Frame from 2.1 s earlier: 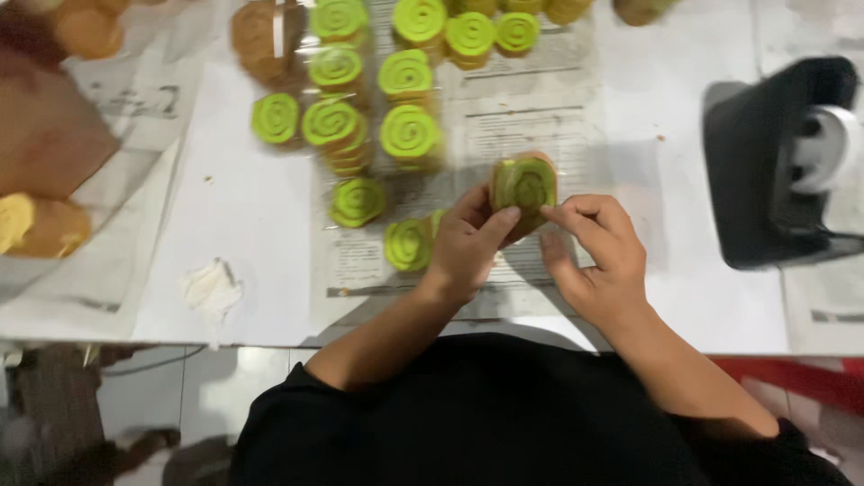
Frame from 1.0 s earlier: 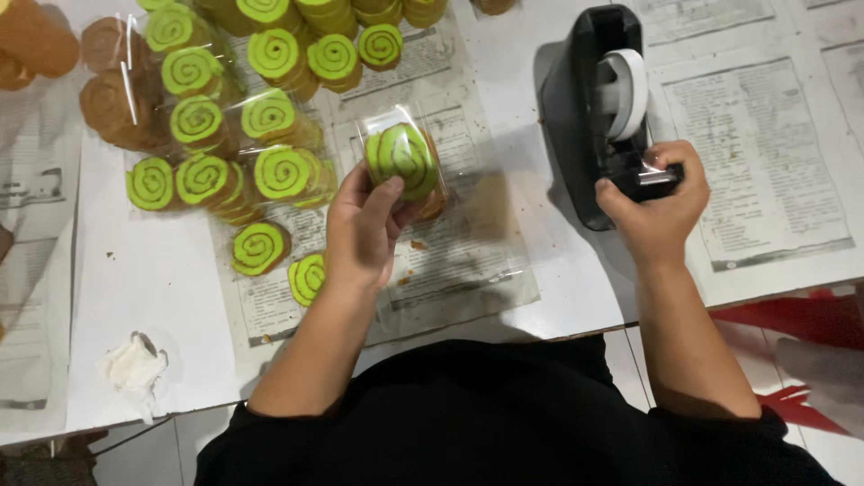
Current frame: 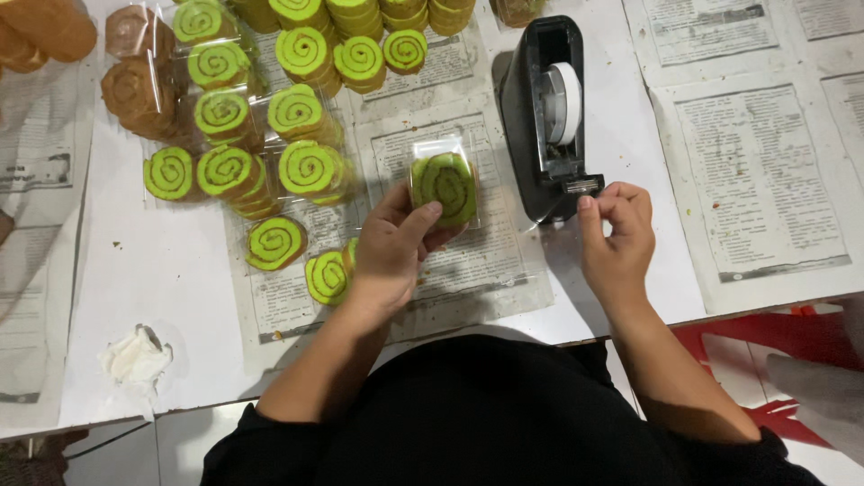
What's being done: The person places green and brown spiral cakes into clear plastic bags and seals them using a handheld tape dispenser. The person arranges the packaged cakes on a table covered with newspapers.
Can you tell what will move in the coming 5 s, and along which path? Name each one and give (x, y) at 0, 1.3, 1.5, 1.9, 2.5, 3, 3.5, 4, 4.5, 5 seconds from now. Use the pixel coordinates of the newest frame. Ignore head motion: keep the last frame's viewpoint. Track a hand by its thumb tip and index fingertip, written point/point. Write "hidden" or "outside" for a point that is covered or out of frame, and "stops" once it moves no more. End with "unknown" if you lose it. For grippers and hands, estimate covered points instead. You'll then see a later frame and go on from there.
green spiral cake in clear wrap: (444, 188) (407, 234) (395, 229) (377, 246) (375, 238) (388, 281) (390, 310) (386, 313) (319, 300) (96, 207)
left hand: (436, 204)/(436, 179) (402, 265)/(392, 219) (382, 269)/(379, 224) (366, 271)/(355, 225) (365, 270)/(345, 220) (365, 299)/(387, 249) (369, 311)/(370, 316) (365, 314)/(377, 306) (294, 310)/(309, 270) (86, 211)/(91, 196)
right hand: (587, 199)/(584, 220) (412, 244)/(429, 250) (387, 247)/(417, 253) (380, 253)/(393, 257) (386, 257)/(396, 263) (418, 277)/(423, 282) (390, 284)/(393, 269) (364, 285)/(364, 286) (296, 259)/(297, 258) (51, 179)/(56, 164)

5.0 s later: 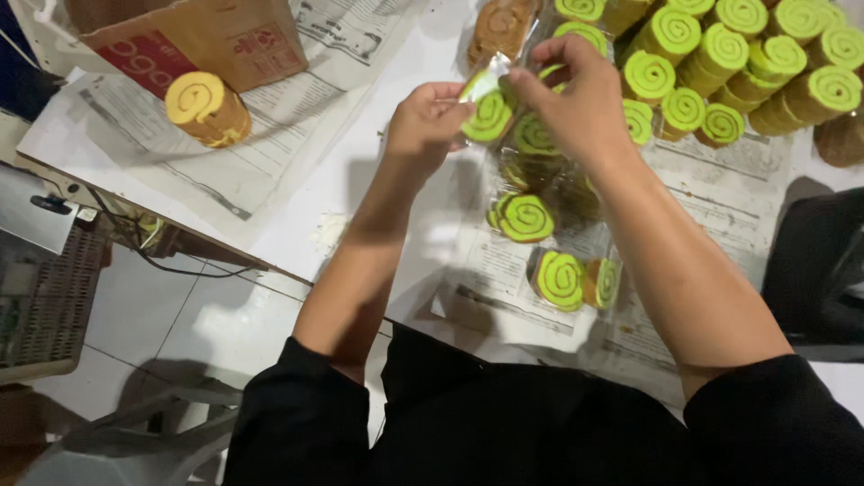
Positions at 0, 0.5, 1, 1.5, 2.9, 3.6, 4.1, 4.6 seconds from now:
green spiral cake in clear wrap: (524, 217) (524, 217) (525, 219) (520, 212) (462, 166) (462, 166) hidden hidden
green spiral cake in clear wrap: (559, 279) (559, 279) (559, 279) (559, 279) (559, 280) (552, 261) (450, 167) (458, 161)
green spiral cake in clear wrap: (602, 283) (602, 283) hidden hidden (577, 284) (556, 253) (452, 160) (463, 151)
left hand: (471, 108)/(467, 96) (470, 102)/(457, 95) (527, 255)/(507, 186) (526, 247)/(508, 182) (546, 272)/(535, 273) (541, 267)/(526, 240) (454, 191)/(430, 172) (454, 206)/(444, 182)
right hand: (514, 75)/(530, 66) (561, 123)/(569, 110) (555, 254)/(558, 241) (543, 249)/(543, 228) (588, 287)/(608, 255) (557, 280)/(576, 244) (470, 170)/(457, 118) (472, 185)/(471, 169)

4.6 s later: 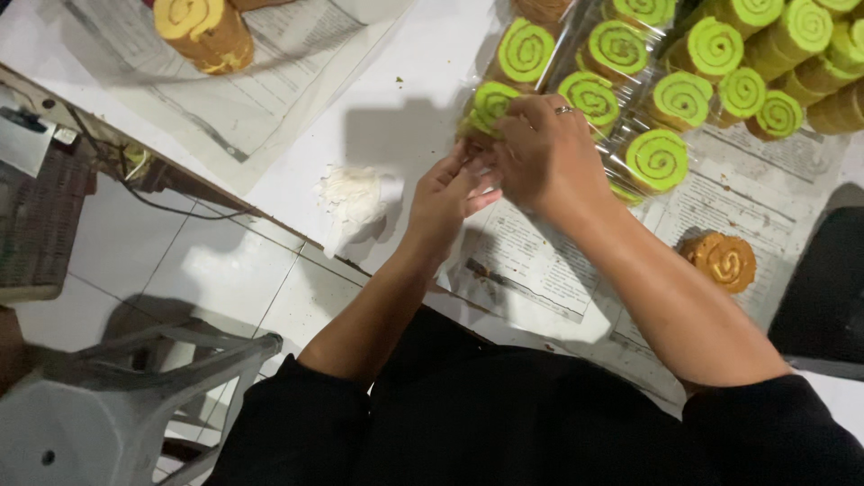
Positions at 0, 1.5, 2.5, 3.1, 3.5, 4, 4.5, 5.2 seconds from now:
brown spiral cake: (722, 262) (722, 262) (722, 262) (708, 278) (698, 288) (698, 276) (735, 297) (706, 312)
clear plastic bag: hidden hidden (834, 337) (786, 314) (641, 263) (610, 264) (688, 308) (711, 321)
left hand: (479, 171)/(469, 141) (671, 269)/(669, 245) (826, 346)/(821, 317) (793, 315)/(801, 288) (647, 248)/(666, 225) (617, 252)/(637, 230) (674, 310)/(712, 274) (689, 321)/(701, 301)
right hand: (500, 149)/(503, 130) (718, 311)/(764, 277) outside (818, 304)/(820, 295) (672, 333)/(724, 267) (690, 303)/(730, 254) (711, 328)/(828, 294) (805, 288)/(787, 260)

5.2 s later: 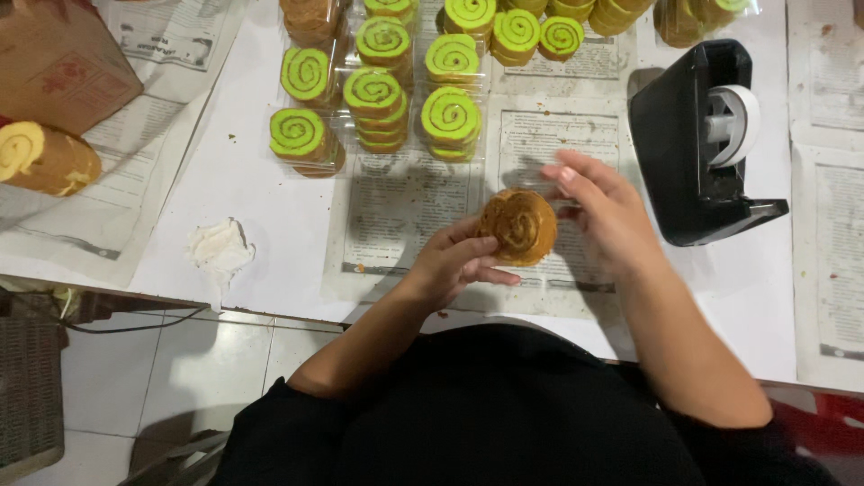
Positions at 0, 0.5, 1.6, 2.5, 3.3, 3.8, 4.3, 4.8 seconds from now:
brown spiral cake: (518, 227) (521, 242) (526, 219) (563, 224) (609, 227) (598, 225) (592, 226) (569, 225)
clear plastic bag: (518, 232) (521, 240) (523, 227) (562, 227) (614, 229) (603, 227) (602, 227) (569, 225)
left hand: (497, 239)/(509, 219) (496, 245)/(509, 227) (504, 225)/(511, 202) (542, 234)/(549, 210) (610, 231)/(610, 219) (598, 226)/(600, 214) (592, 229)/(589, 216) (565, 233)/(562, 233)
right hand: (560, 172)/(559, 155) (552, 235)/(543, 236) (537, 248)/(545, 248) (579, 235)/(608, 245) (766, 187)/(765, 206) (772, 221)/(766, 228) (675, 256)/(676, 251) (582, 221)/(584, 209)

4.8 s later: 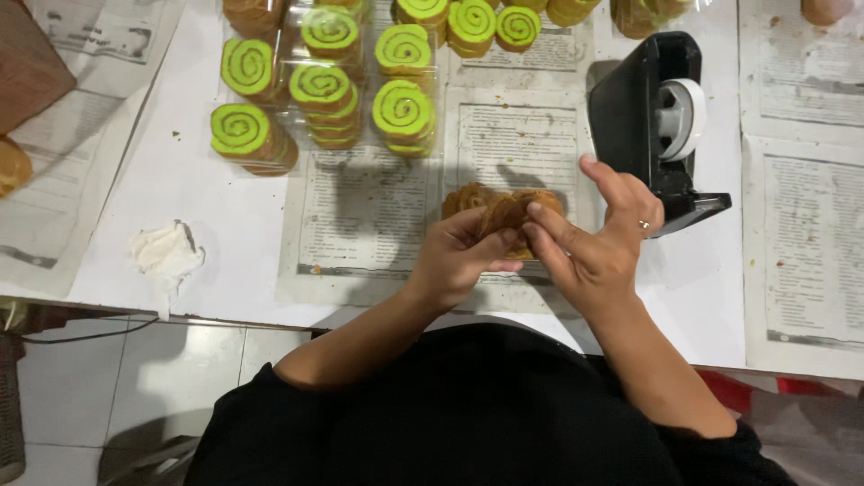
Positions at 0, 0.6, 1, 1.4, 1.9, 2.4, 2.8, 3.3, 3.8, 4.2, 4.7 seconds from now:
brown spiral cake: (524, 220) (471, 230) (373, 194) (362, 192) stops
brown spiral cake: (466, 203) (466, 203) (466, 203) (466, 203) (466, 203) (466, 203) (466, 203) (469, 200) (461, 222) (465, 224) (464, 235)
clear plastic bag: (524, 220) (475, 225) (378, 192) (362, 192) stops
clear plastic bag: hidden hidden hidden hidden hidden (565, 225) (455, 219) (389, 207) (444, 255) (451, 245) (453, 247)
left hand: (517, 228)/(516, 229) (448, 239)/(452, 226) (341, 205)/(316, 166) (336, 197)/(309, 165) (415, 204)/(405, 174) (458, 214)/(452, 189) (437, 197)/(447, 182) (386, 197)/(392, 171) (421, 189)/(450, 186) (423, 195)/(454, 191) (409, 191)/(462, 199)
right hand: (532, 216)/(533, 204) (508, 166)/(488, 176) (368, 197)/(392, 156) (397, 200)/(403, 186) (557, 205)/(568, 189) (587, 192)/(588, 192) (473, 210)/(468, 191) (450, 230)/(475, 170) (453, 261)/(442, 182) (454, 267)/(462, 158) (480, 230)/(475, 225)

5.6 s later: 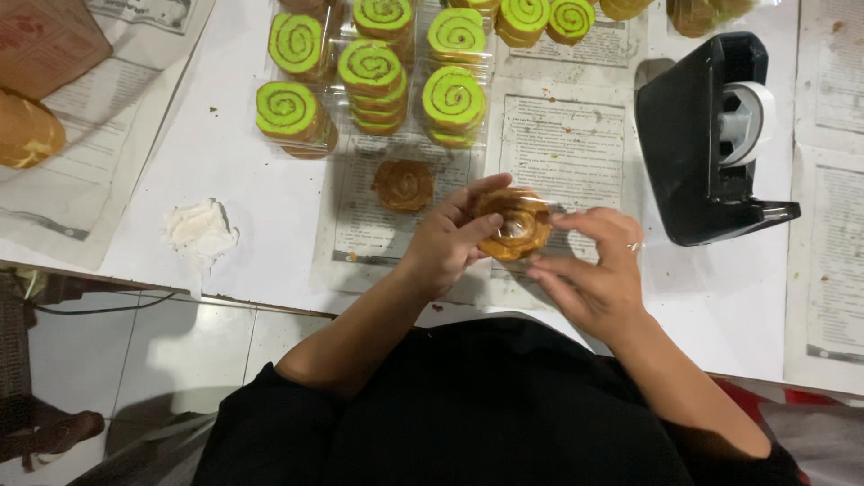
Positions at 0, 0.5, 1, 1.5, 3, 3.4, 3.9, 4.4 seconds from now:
brown spiral cake: (514, 224) (521, 229) (552, 236) (612, 241) (653, 254) (619, 252) (562, 260) (444, 230)
clear plastic bag: (517, 221) (518, 231) (547, 240) (615, 241) (662, 257) (619, 255) (562, 260) (444, 230)
left hand: (499, 217)/(503, 175) (512, 234)/(521, 188) (521, 231)/(542, 196) (607, 239)/(614, 207) (649, 254)/(656, 212) (612, 258)/(625, 215) (554, 267)/(564, 224) (427, 227)/(413, 178)
right hand: (528, 269)/(533, 262) (532, 240)/(551, 241) (567, 244)/(613, 237) (779, 212)/(785, 217) (725, 274)/(737, 277) (633, 253)/(644, 245) (565, 254)/(675, 181) (452, 232)/(467, 196)

